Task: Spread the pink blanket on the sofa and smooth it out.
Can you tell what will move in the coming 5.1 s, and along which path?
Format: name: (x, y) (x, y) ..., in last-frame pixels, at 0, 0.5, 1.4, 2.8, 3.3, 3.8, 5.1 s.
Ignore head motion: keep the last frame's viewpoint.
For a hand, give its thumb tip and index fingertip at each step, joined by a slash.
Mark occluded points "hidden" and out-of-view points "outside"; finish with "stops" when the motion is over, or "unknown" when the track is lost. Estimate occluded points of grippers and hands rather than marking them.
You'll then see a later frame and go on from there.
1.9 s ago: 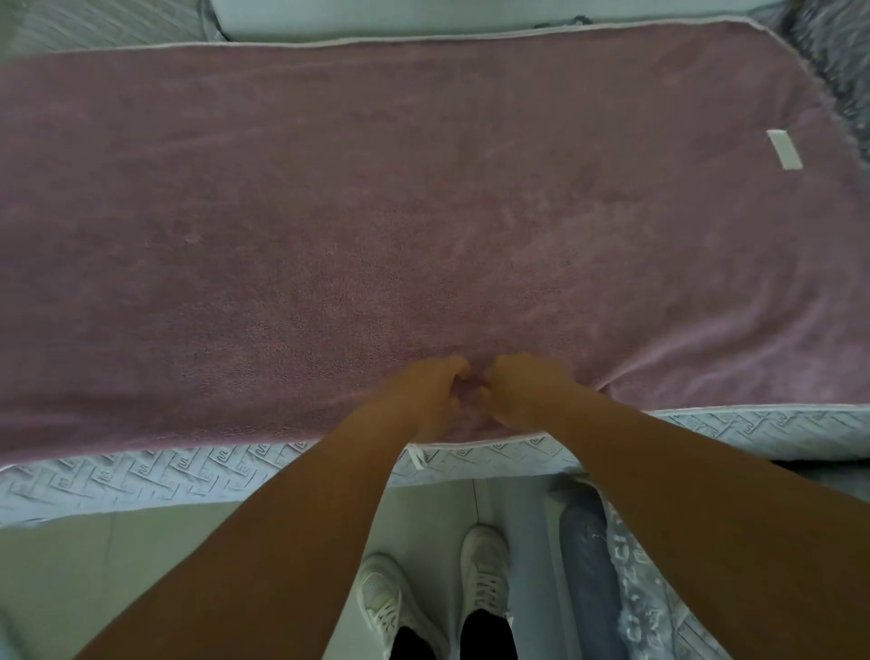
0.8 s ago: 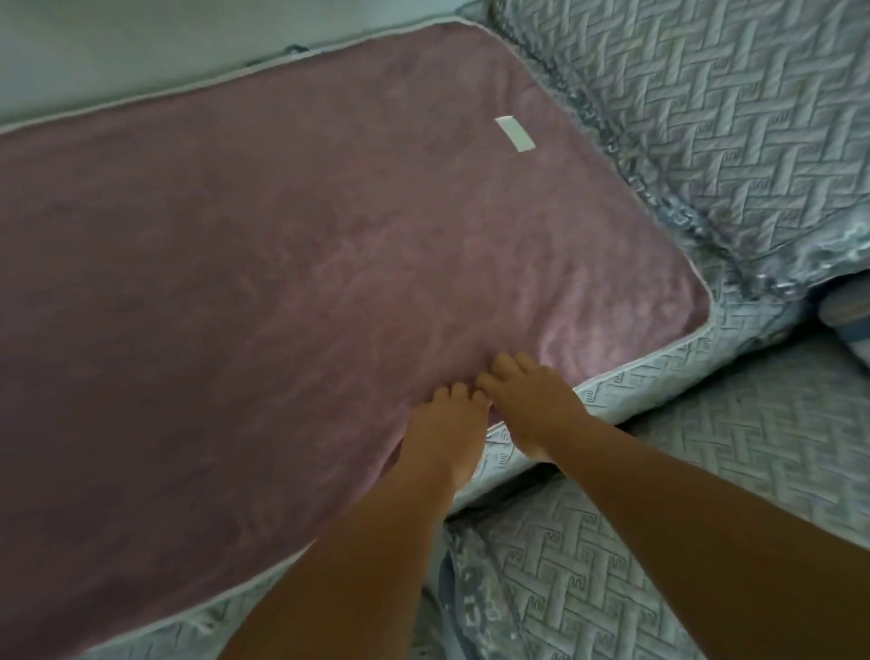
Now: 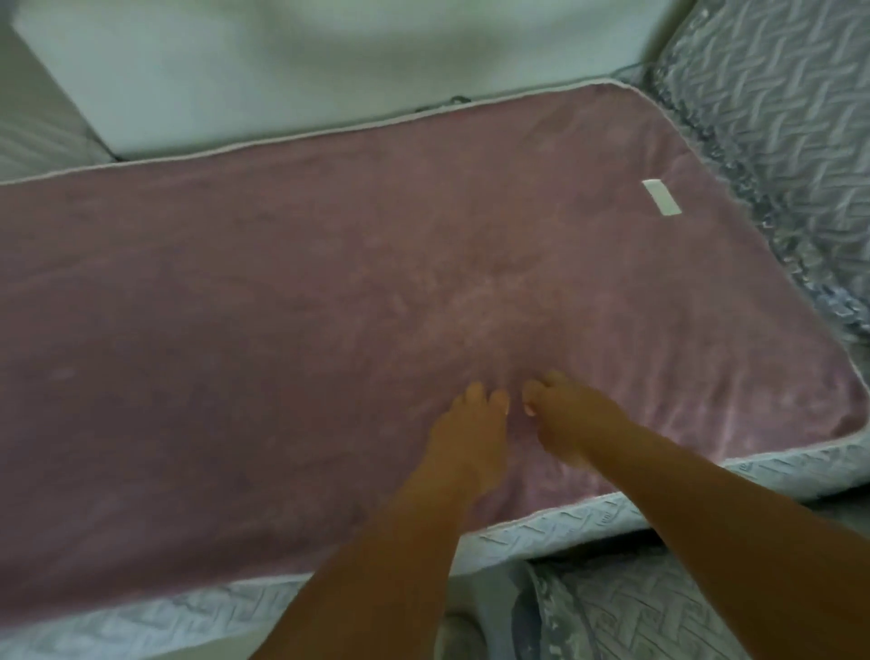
pink blanket: (313, 347) (313, 347) (119, 371) (191, 363) (208, 364) (234, 350) (301, 345)
left hand: (499, 432)/(502, 402) (214, 485)/(206, 450) outside outside outside outside/(20, 580) (284, 545)/(299, 541)
right hand: (542, 419)/(527, 408) (248, 475)/(221, 441) outside outside outside (54, 571)/(78, 584) (326, 527)/(329, 525)

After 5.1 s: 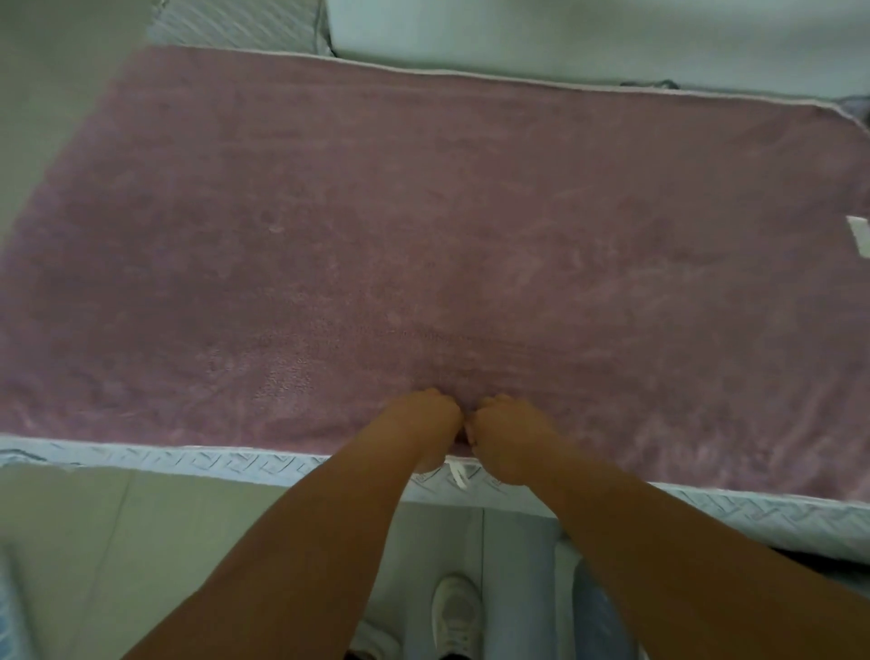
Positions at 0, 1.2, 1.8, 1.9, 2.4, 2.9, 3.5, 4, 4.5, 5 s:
pink blanket: (449, 272) (303, 216) (303, 216) (303, 216) (303, 216) (303, 216) (358, 195) (387, 203) (403, 204) (366, 207)
left hand: (432, 431)/(440, 434) (101, 383)/(90, 314) (20, 333)/outside (27, 330)/outside (2, 199)/(16, 173) (46, 51)/(62, 27) (161, 27)/(178, 19) (236, 42)/(245, 45) (248, 36)/(255, 36) (228, 40)/(229, 41)
right hand: (476, 428)/(472, 429) (135, 362)/(134, 314) (30, 299)/(14, 274) (20, 303)/(6, 284) (8, 207)/(17, 174) (61, 83)/(90, 67) (179, 46)/(196, 43) (263, 64)/(274, 46) (284, 51)/(295, 42) (245, 44)/(268, 29)

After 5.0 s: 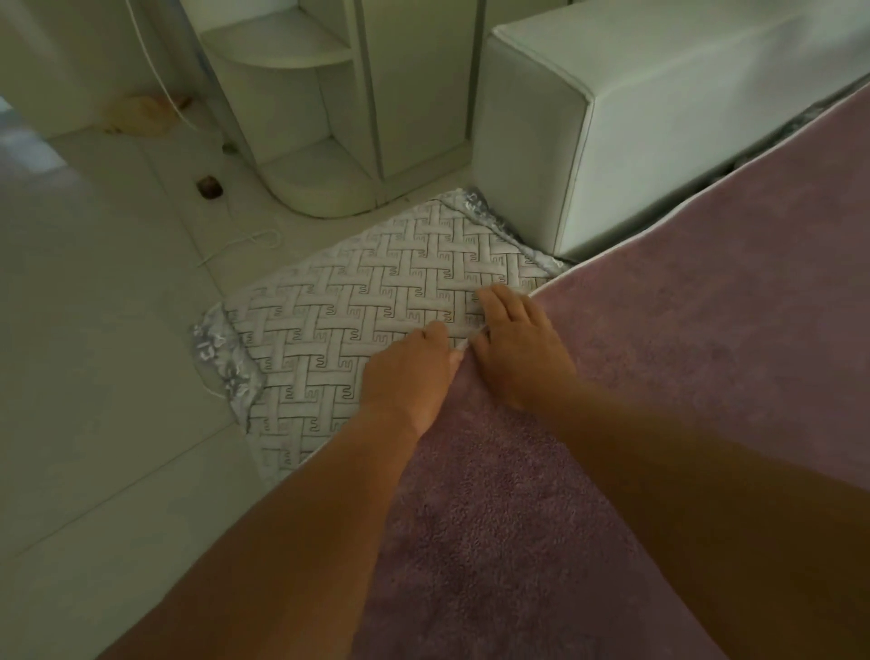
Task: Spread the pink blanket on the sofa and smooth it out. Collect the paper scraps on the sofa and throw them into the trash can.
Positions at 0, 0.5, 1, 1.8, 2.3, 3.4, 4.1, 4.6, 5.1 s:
pink blanket: (693, 408) (654, 423) (710, 238) stops
left hand: (462, 340)/(437, 338) (371, 394)/(362, 398) (447, 365)/(422, 345) unknown
right hand: (476, 328)/(479, 287) (394, 377)/(393, 375) (481, 360)/(480, 324) unknown

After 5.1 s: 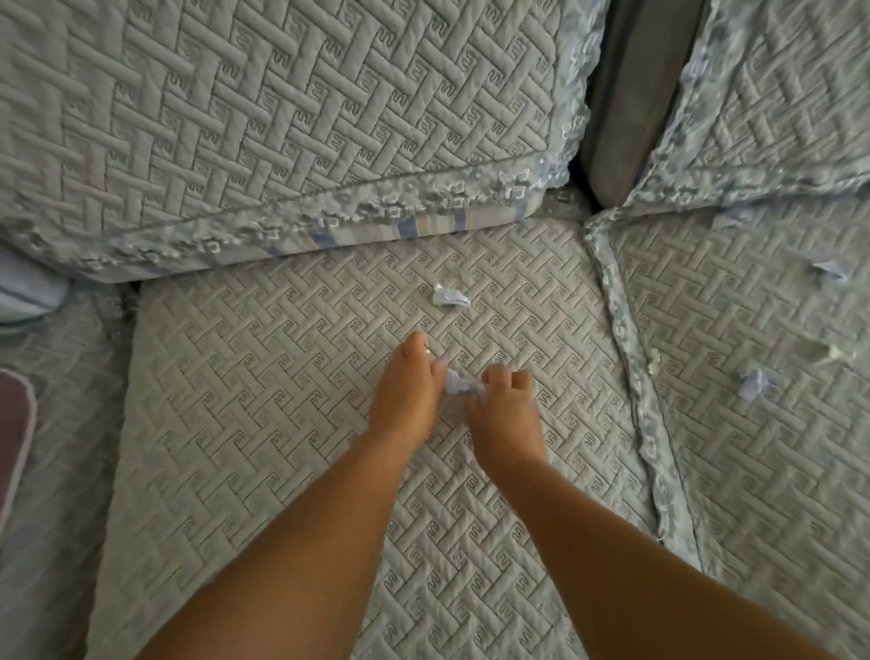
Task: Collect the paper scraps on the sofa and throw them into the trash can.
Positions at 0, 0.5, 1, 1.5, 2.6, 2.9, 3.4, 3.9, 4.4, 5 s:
white paper scrap: (462, 385) (473, 327) hidden hidden hidden hidden hidden hidden hidden hidden
bluish-white paper scrap: (754, 384) (754, 384) (754, 384) (754, 384) (720, 364) (719, 362) (832, 369) hidden hidden hidden
left hand: (437, 352)/(429, 335) (442, 300)/(432, 293) (463, 304)/(465, 275) (485, 297)/(472, 317) (664, 367)/(641, 337) (648, 356)/(645, 354) (789, 334)/(769, 356) outside (860, 342)/(837, 330) outside/(855, 321)
right hand: (480, 417)/(473, 398) (483, 327)/(473, 314) (473, 315)/(469, 282) (523, 331)/(525, 324) (734, 389)/(737, 346) (741, 388)/(730, 350) (829, 387)/(822, 373) outside outside outside

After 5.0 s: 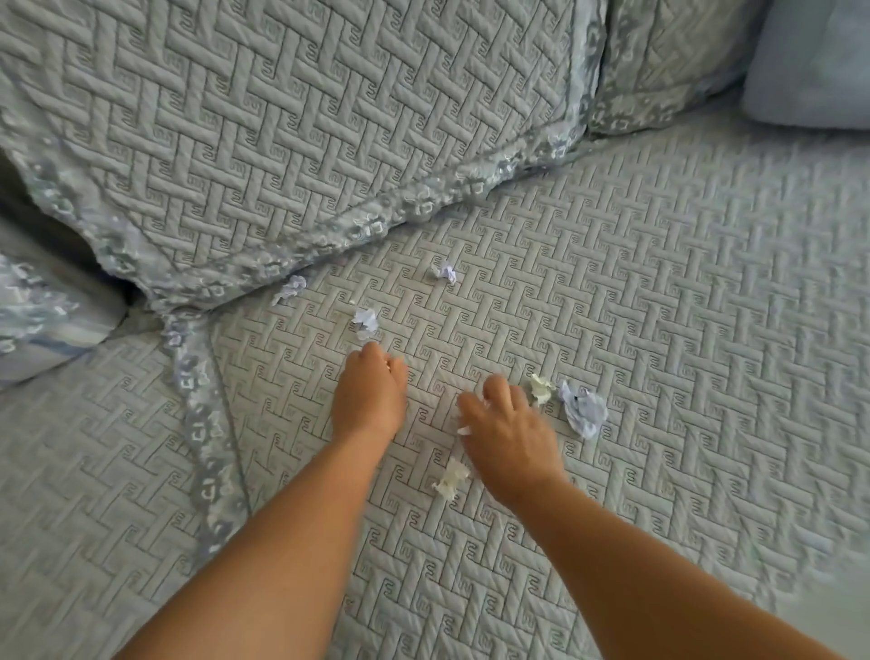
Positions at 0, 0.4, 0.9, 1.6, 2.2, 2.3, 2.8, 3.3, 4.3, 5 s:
bluish-white paper scrap: (465, 430) (475, 409) hidden hidden hidden hidden hidden hidden hidden hidden
yellowish paper scrap: (451, 478) (451, 478) (451, 478) (451, 478) (451, 478) (451, 478) (451, 478) (451, 478) (473, 469) hidden
bluish-white paper scrap: (444, 274) (444, 274) (438, 291) (375, 286) hidden hidden hidden hidden hidden hidden
bluish-white paper scrap: (290, 288) (290, 288) (290, 288) (292, 272) (316, 286) (339, 290) (426, 361) (415, 351) hidden hidden
large bluish paper scrap: (583, 410) (583, 410) (583, 410) (583, 410) (583, 410) (583, 410) (583, 410) (583, 410) (549, 397) (532, 417)
left hand: (392, 352)/(384, 367) (394, 337)/(398, 348) (376, 311)/(371, 296) (289, 273)/(278, 279) (329, 284)/(315, 289) (346, 284)/(340, 296) (424, 354)/(434, 363) (410, 348)/(408, 322) (491, 468)/(471, 440) (463, 455)/(463, 440)
right hand: (459, 429)/(464, 402) (503, 415)/(482, 387) (445, 299)/(427, 266) (371, 283)/(362, 273) (403, 309)/(398, 298) (396, 305)/(402, 304) (529, 357)/(513, 341) (535, 408)/(507, 363) (565, 413)/(554, 382) (547, 425)/(539, 405)

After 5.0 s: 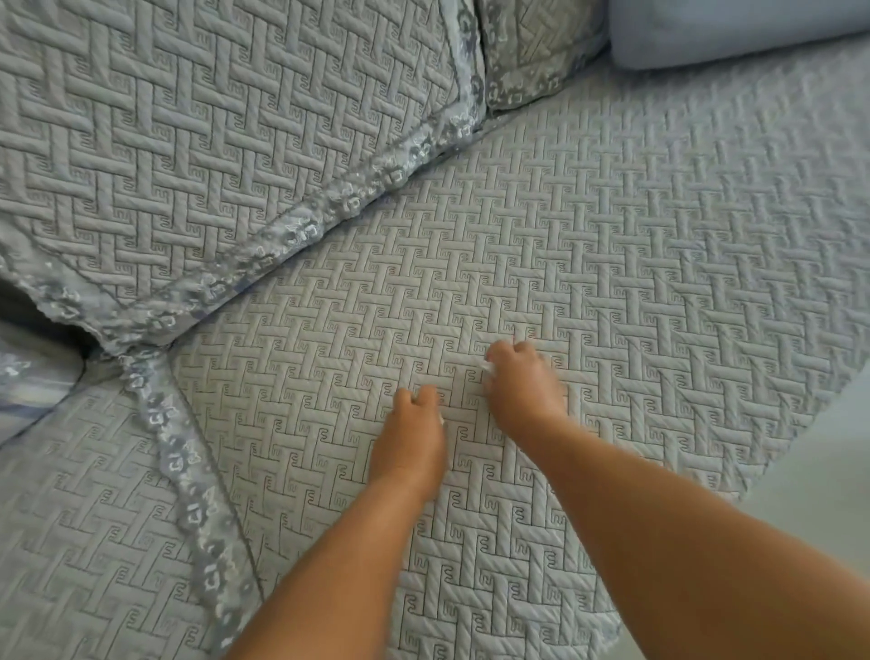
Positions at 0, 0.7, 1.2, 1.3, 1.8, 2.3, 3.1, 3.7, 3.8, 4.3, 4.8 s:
large bluish paper scrap: (488, 366) (632, 282) outside hidden hidden hidden hidden hidden hidden hidden hidden
left hand: (430, 415)/(429, 402) (568, 274)/(563, 260) unknown
right hand: (502, 369)/(493, 354) (643, 285)/(639, 258) unknown

